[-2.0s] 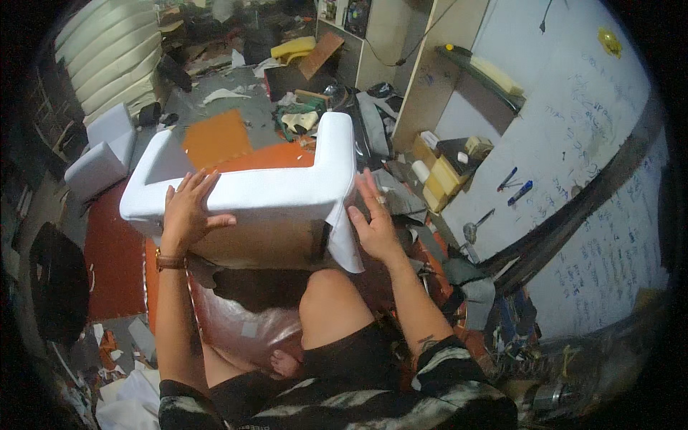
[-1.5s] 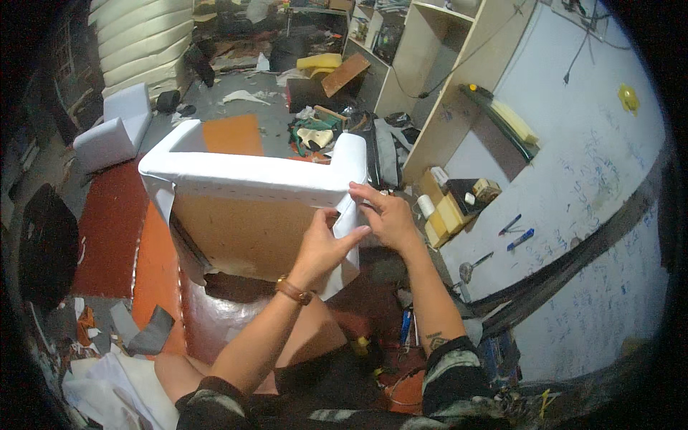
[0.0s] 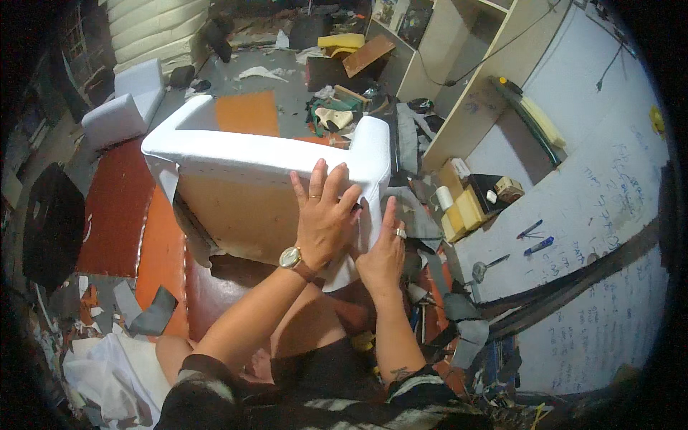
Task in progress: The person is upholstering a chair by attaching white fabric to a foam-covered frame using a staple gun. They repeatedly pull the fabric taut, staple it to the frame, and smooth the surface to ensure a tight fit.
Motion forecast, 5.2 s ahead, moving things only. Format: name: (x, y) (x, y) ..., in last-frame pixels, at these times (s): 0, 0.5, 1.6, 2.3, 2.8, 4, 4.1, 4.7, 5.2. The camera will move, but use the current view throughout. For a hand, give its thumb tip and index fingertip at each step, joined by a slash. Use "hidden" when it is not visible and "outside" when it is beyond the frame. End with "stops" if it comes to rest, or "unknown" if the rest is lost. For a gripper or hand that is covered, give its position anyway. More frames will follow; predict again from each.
left hand: (352, 210)/(356, 189) (356, 207)/(360, 208) (353, 204)/(357, 208) (377, 206)/(358, 199) (361, 202)/(348, 195) (370, 205)/(354, 200) (370, 206)/(354, 201) (358, 197)/(341, 189) (359, 218)/(349, 212)
right hand: (368, 238)/(390, 203) (363, 236)/(371, 225) (376, 187)/(376, 178) (373, 183)/(374, 173) (373, 187)/(373, 169) (372, 184)/(371, 169) (372, 185)/(371, 169) (369, 184)/(373, 171) (370, 192)/(378, 169)

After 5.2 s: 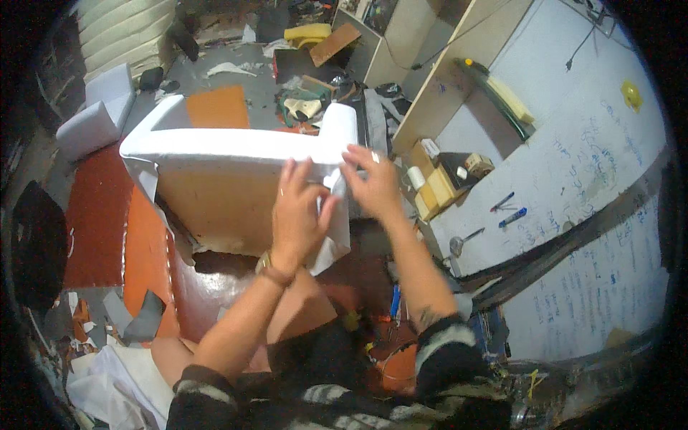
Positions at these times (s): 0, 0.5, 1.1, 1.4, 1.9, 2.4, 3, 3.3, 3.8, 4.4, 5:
yellow staple gun: (351, 326) (351, 326) (351, 326) (351, 326) (363, 299) (322, 228) (321, 217) (349, 227) (349, 315) (350, 325) (350, 325)
left hand: (328, 199)/(319, 195) (332, 180)/(346, 191) (341, 178)/(338, 199) (341, 178)/(336, 197) (339, 183)/(330, 198) (341, 189)/(332, 204) (339, 190)/(334, 200) (341, 191)/(332, 201) (305, 192)/(296, 191) (300, 194)/(287, 186) (323, 183)/(314, 176)
right hand: (338, 174)/(344, 152) (368, 236)/(365, 226) (341, 307)/(346, 299) (343, 326)/(349, 318) (360, 309)/(364, 303) (381, 240)/(361, 205) (373, 231)/(361, 198) (379, 247)/(375, 213) (350, 303)/(354, 295) (340, 179)/(332, 171) (342, 177)/(337, 165)

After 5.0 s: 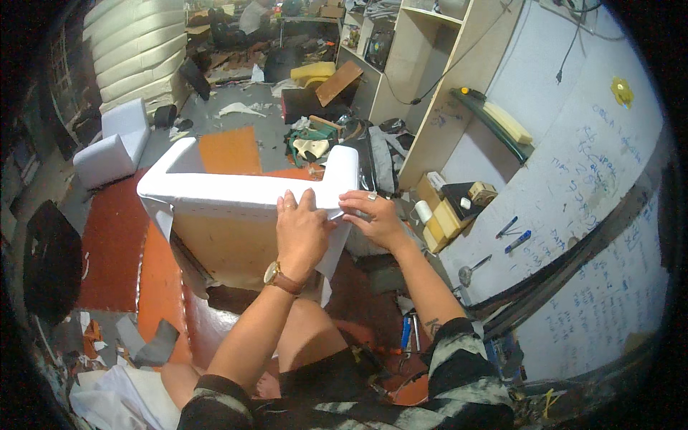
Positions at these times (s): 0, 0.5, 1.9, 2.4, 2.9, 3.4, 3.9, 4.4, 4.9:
white upholstered chair frame: (247, 217) (247, 215) (258, 222) (272, 226) (271, 257) (261, 249) (259, 246) stops
dark metal scissors: hidden hidden (420, 342) (420, 342) (420, 342) (412, 357) (383, 313) (351, 259) (354, 249)
left hand: (330, 223)/(322, 217) (327, 225)/(321, 218) (185, 161)/(170, 177) (183, 170)/(167, 185) (198, 227)/(192, 232) (203, 218)/(191, 234) (204, 218)/(191, 233) (201, 220)/(184, 237) (202, 221)/(186, 239)
right hand: (348, 217)/(343, 206) (347, 214)/(343, 204) (336, 326)/(353, 308) (273, 237)/(291, 206) (410, 339)/(415, 341) (394, 366)/(405, 360) (337, 324)/(351, 307) (311, 269)/(332, 255) (318, 264)/(338, 249)

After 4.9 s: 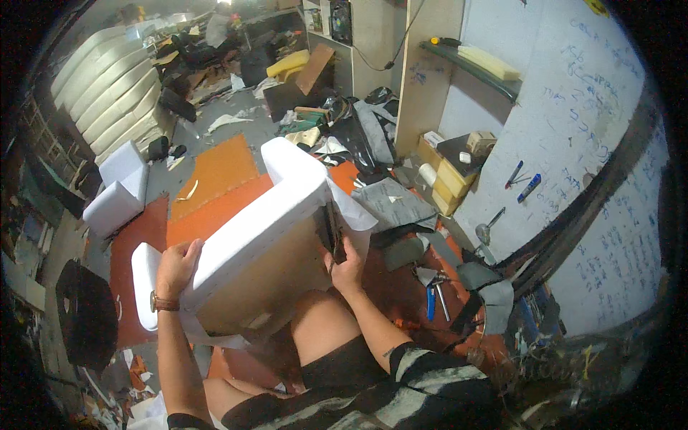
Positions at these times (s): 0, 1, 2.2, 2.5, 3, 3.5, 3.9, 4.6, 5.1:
white upholstered chair frame: (258, 247) (260, 245) (258, 246) (258, 246) (256, 247) (246, 247) stops
dark metal scissors: (335, 236) (339, 224) (338, 225) (337, 225) (361, 287) hidden hidden hidden hidden
left hand: (199, 240)/(190, 260) (200, 239)/(192, 258) (200, 240)/(192, 259) (200, 240)/(193, 258) (199, 240)/(194, 258) (308, 186)/(297, 176) (320, 190)/(303, 170) (320, 196)/(330, 187) (324, 196)/(334, 183)
right hand: (322, 253)/(341, 234) (334, 234)/(349, 217) (336, 242)/(349, 222) (336, 242)/(351, 222) (358, 304)/(373, 281) (361, 242)/(372, 217) (344, 218)/(345, 202) (330, 221)/(336, 207) (337, 204)/(340, 196)

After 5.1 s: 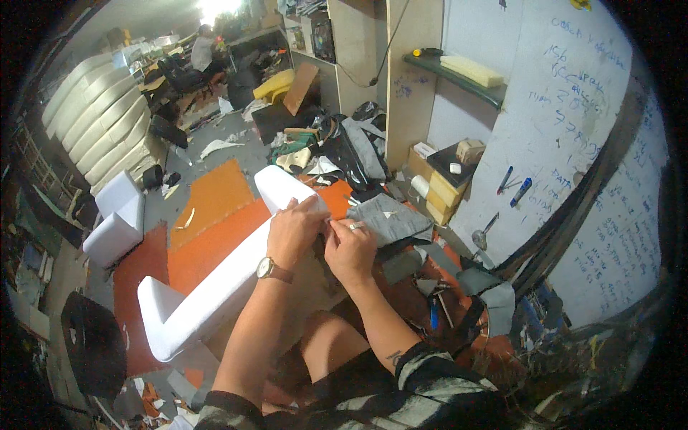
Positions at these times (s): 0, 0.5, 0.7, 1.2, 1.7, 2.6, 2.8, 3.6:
left hand: (317, 223)/(325, 210) (316, 218)/(324, 215) (316, 216)/(321, 201) (305, 242)/(298, 199) (302, 247)/(292, 204) (306, 242)/(319, 213) (306, 240)/(316, 210) (304, 240)/(303, 207)
right hand: (331, 230)/(333, 222) (330, 228)/(332, 222) (326, 227)/(331, 219) (314, 220)/(329, 210) (323, 227)/(332, 211) (327, 221)/(333, 211) stops

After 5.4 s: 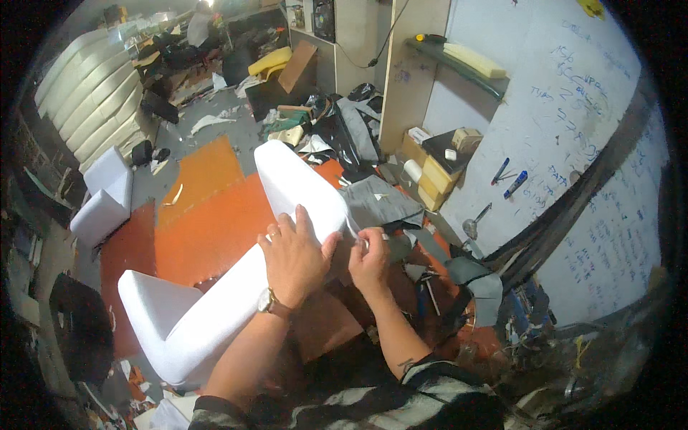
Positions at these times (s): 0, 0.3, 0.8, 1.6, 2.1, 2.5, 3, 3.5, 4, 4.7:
white upholstered chair frame: (245, 285) (250, 292) (249, 291) (257, 283) (253, 283) (250, 284) (251, 284) (236, 262) stops
left hand: (332, 233)/(295, 206) (350, 249)/(312, 217) (322, 277)/(296, 231) (354, 233)/(359, 226) (350, 231)/(355, 227) (352, 232)/(351, 225) (358, 233)/(352, 194) (314, 230)/(300, 193) (318, 233)/(301, 211) (331, 237)/(315, 240)
right hand: (352, 240)/(358, 230) (371, 244)/(374, 226) (379, 240)/(377, 226) (365, 247)/(367, 242) (363, 254)/(370, 247) (354, 258)/(365, 260) (350, 271)/(350, 267) (309, 258)/(312, 251) (328, 219)/(317, 208) (332, 216)/(322, 205)

